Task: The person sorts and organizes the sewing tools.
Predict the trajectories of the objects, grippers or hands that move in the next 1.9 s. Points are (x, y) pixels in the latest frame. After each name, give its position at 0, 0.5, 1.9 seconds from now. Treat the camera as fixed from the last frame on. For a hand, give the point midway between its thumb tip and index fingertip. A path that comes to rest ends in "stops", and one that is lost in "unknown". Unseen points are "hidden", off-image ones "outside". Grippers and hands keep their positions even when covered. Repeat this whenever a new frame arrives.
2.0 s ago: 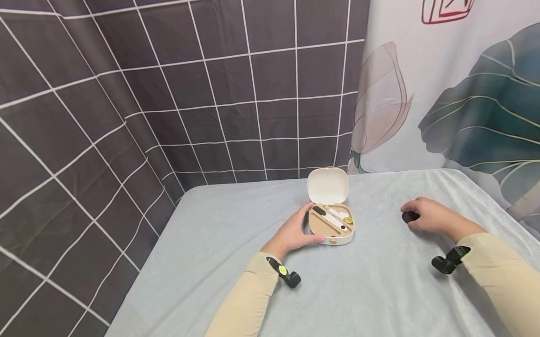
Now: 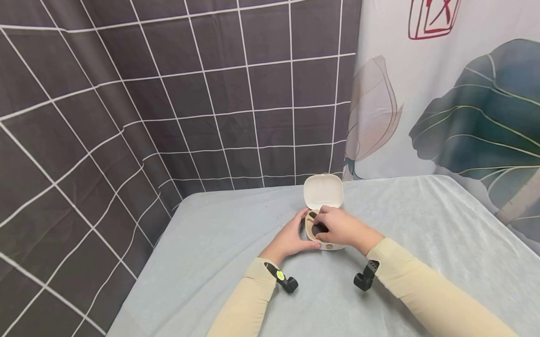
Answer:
left hand: (319, 227) (319, 226) (317, 182)
right hand: (320, 232) (318, 233) (337, 183)

